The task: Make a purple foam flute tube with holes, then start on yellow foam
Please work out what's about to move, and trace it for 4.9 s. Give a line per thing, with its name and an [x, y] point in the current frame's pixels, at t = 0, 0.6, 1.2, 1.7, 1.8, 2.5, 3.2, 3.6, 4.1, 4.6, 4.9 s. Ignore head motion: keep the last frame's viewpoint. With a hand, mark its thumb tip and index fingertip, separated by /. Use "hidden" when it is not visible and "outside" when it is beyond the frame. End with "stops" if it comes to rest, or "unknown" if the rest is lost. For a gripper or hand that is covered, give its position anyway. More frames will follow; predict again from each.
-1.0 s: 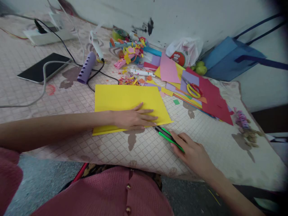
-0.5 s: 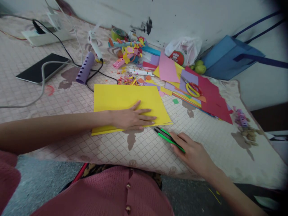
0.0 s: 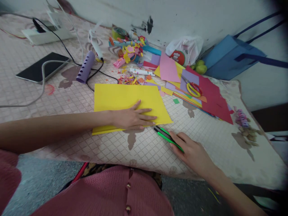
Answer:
left hand: [143, 130]/[156, 127] [142, 129]/[150, 125] [144, 125]/[146, 124] [143, 130]/[156, 128] [143, 130]/[156, 127] [143, 129]/[155, 126] [147, 126]/[158, 122] [148, 129]/[158, 127] [159, 125]/[164, 120] [155, 119]/[161, 118] [154, 119]/[160, 117]

